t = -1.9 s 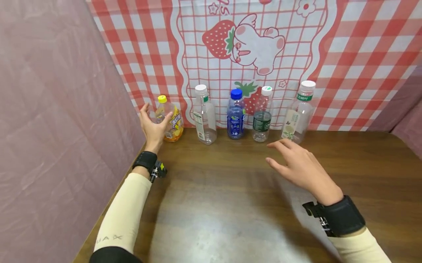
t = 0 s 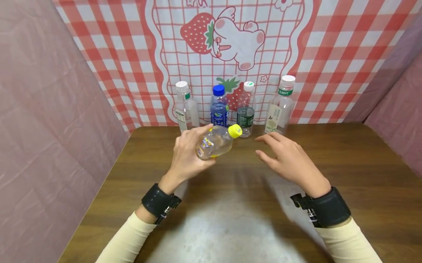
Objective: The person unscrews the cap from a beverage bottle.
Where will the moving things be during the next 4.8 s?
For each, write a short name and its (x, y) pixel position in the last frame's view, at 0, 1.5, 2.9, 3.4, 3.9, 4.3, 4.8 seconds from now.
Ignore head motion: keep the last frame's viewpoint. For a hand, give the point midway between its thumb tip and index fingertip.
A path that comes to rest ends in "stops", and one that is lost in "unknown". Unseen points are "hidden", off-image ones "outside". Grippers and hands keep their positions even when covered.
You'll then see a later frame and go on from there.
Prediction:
clear bottle with yellow label: (215, 142) (237, 157) (234, 158) stops
yellow bottle cap: (235, 131) (265, 146) (261, 150) stops
left hand: (218, 144) (241, 158) (241, 158) (240, 156) stops
right hand: (260, 147) (271, 151) (273, 149) (269, 149) (269, 149) (267, 149) (266, 151)

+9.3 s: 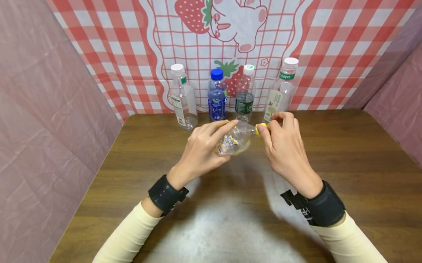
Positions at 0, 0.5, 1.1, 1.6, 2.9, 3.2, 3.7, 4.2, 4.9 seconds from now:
yellow bottle cap: (261, 129) (261, 130) (266, 136) (267, 134) (264, 134) (265, 132) (265, 131) (266, 134) (264, 131)

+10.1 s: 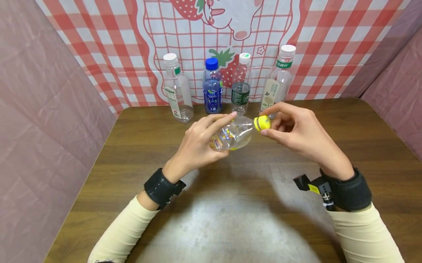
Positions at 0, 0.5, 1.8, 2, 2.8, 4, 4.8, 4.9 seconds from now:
clear bottle with yellow label: (231, 134) (231, 134) (230, 130) (228, 129) (230, 130) (226, 128) (172, 99) (162, 97)
yellow bottle cap: (264, 122) (262, 123) (277, 114) (295, 119) (347, 141) stops
left hand: (236, 133) (236, 134) (234, 130) (232, 129) (234, 130) (231, 128) (173, 95) (162, 93)
right hand: (265, 125) (267, 127) (279, 118) (297, 122) (350, 141) (262, 116) (258, 114) (258, 114)

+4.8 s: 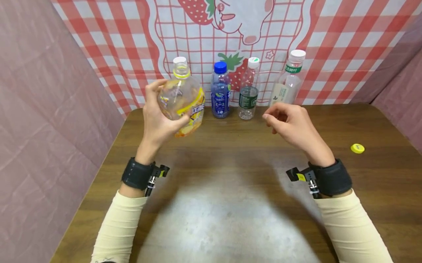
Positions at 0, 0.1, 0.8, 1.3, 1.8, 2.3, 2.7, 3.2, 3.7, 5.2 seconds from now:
clear bottle with yellow label: (182, 102) (172, 99) (153, 103) stops
clear white-capped bottle with white and green label: (185, 92) (185, 92) (185, 92) (185, 92) (185, 92) (185, 92) (185, 92) (185, 92) (188, 94) (235, 132)
left hand: (183, 98) (172, 96) (153, 96) (155, 97) (156, 97) (162, 97) (182, 99) (186, 86) (191, 88) (242, 131)
right hand: (267, 118) (266, 118) (264, 120) (262, 122) (263, 122) (263, 121) (263, 123) (264, 124) (263, 124) (277, 120)

